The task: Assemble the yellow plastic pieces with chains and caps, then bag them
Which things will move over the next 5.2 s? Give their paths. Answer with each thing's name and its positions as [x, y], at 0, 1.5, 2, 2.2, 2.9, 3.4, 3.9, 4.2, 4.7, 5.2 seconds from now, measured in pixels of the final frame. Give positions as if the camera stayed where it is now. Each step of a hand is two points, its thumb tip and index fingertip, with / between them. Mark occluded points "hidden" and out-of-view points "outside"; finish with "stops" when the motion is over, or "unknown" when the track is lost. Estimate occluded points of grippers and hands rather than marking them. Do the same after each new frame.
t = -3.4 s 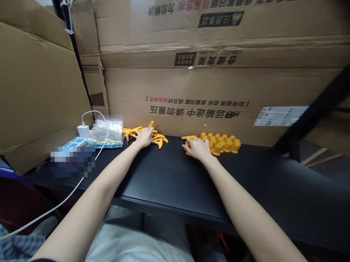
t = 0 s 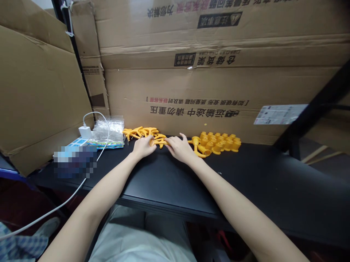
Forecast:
yellow T-shaped handle with metal spiral: [153, 142] [150, 140] [150, 140] [150, 140] [143, 127] hidden hidden hidden hidden hidden
yellow plastic cap: [168, 143] [230, 147] [227, 150] stops
yellow T-shaped handle with metal spiral: [199, 154] [199, 154] [199, 154] [199, 154] [199, 154] [191, 153] [182, 155] [183, 153] [166, 141] [152, 134]
yellow plastic cap: [196, 140] [196, 140] [196, 140] [196, 140] [196, 140] [192, 140] [178, 142] [175, 142] [183, 132] [172, 138]
left hand: [154, 145]/[154, 139] [152, 143]/[151, 139] [152, 143]/[151, 139] [152, 143]/[151, 139] [147, 138]/[150, 130] [153, 137]/[157, 132] [156, 136]/[155, 131] [156, 136]/[156, 130] [171, 145]/[171, 139] [153, 139]/[155, 128]
right hand: [167, 144]/[165, 141] [227, 144]/[231, 140] unknown

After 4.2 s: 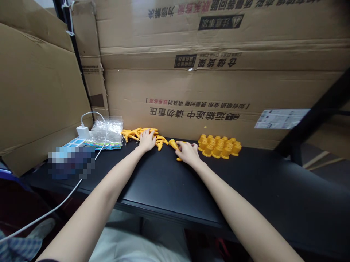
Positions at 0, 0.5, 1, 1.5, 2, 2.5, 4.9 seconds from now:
yellow T-shaped handle with metal spiral: [181, 156] [166, 144] [152, 137] [151, 137] [151, 140] [154, 144] [140, 127]
yellow plastic cap: [173, 144] [182, 134] [171, 140] [169, 141] [171, 142] [170, 146] [237, 156]
left hand: [155, 137]/[155, 132] [169, 147]/[170, 141] [152, 141]/[154, 130] [151, 141]/[152, 130] [152, 144]/[152, 133] [157, 148]/[155, 137] [147, 143]/[143, 129]
right hand: [178, 149]/[175, 145] [170, 139]/[174, 133] [166, 139]/[169, 138] [167, 142]/[168, 141] [172, 147]/[170, 141] [168, 148]/[167, 146] [240, 155]/[237, 153]

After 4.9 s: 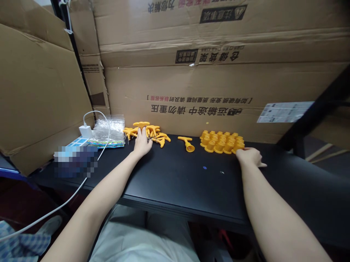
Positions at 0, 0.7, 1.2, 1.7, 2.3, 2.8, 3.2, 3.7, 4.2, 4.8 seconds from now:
yellow T-shaped handle with metal spiral: [185, 139] [184, 139] [182, 139] [177, 140] [177, 132] [168, 135] [157, 142] [155, 141] [153, 144] [148, 134]
yellow plastic cap: [190, 147] [189, 147] [188, 146] [188, 146] [190, 140] [182, 140] [172, 142] [171, 141] [180, 135] [239, 127]
left hand: [150, 140]/[145, 126] [153, 138]/[156, 130] [158, 135]/[155, 129] [154, 131]/[151, 126] [166, 135]/[171, 127] [168, 138]/[169, 134] [159, 147]/[160, 143] [157, 145]/[157, 142] [157, 143]/[158, 145] [152, 130]/[153, 133]
right hand: [243, 150]/[239, 148] [186, 141]/[186, 139] [187, 148]/[183, 143] [186, 147]/[185, 144] [188, 142]/[187, 139] [179, 141]/[177, 139] [172, 143]/[170, 142] [172, 142]/[167, 141] [181, 135]/[178, 133] [231, 127]/[239, 124]

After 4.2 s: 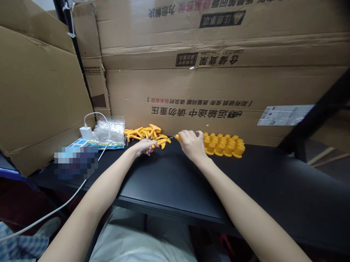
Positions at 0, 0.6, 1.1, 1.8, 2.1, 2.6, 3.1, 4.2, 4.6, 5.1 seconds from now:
yellow T-shaped handle with metal spiral: [153, 146] [148, 135] [141, 134] [141, 127] hidden hidden hidden hidden hidden hidden
yellow plastic cap: [180, 138] [239, 130] [257, 150] hidden hidden hidden [250, 156] stops
left hand: [157, 145]/[158, 147] [152, 132]/[153, 135] [147, 137]/[146, 131] [151, 139]/[148, 126] [155, 135]/[156, 129] [157, 136]/[157, 132] [142, 131]/[139, 125] [142, 145]/[143, 138] [141, 147]/[143, 141] [135, 142]/[138, 137]
right hand: [181, 138]/[178, 135] [231, 130]/[239, 126] [249, 152]/[255, 149] unknown

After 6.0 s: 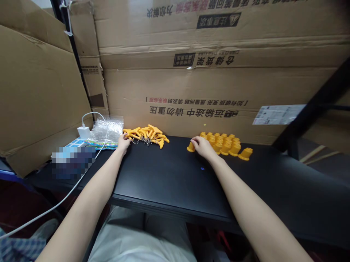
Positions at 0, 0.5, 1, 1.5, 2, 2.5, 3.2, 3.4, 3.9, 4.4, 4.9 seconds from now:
yellow T-shaped handle with metal spiral: [126, 134] [122, 128] [130, 130] [141, 134] [145, 137] [147, 139] [149, 138] [147, 137] [149, 139] stops
yellow plastic cap: [191, 146] [191, 147] [182, 146] [170, 146] [167, 144] [170, 143] stops
left hand: [132, 140]/[128, 133] [128, 135]/[125, 127] [140, 134]/[128, 125] [147, 136]/[140, 134] [151, 138]/[142, 136] [154, 142]/[145, 139] [154, 144]/[151, 131] [152, 142]/[149, 131] [155, 142]/[151, 132] [153, 138]/[148, 142] [153, 138]/[149, 142]
right hand: [192, 141]/[190, 142] [191, 141]/[190, 142] [178, 149]/[181, 148] [169, 149]/[168, 146] [166, 147]/[163, 141] [169, 146]/[164, 139] [168, 147]/[165, 137] [169, 147]/[167, 138] [170, 138]/[168, 139] stops

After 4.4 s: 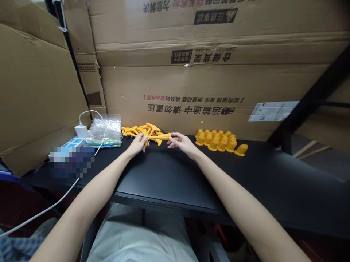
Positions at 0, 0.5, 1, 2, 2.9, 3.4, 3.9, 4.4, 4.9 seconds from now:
right hand: [168, 138]/[167, 135] [169, 135]/[169, 136] [168, 139]/[167, 134] [167, 138]/[166, 136] [167, 139]/[165, 133] [165, 139]/[164, 137] [165, 138]/[164, 139] [165, 142]/[164, 137] [168, 136]/[168, 144]

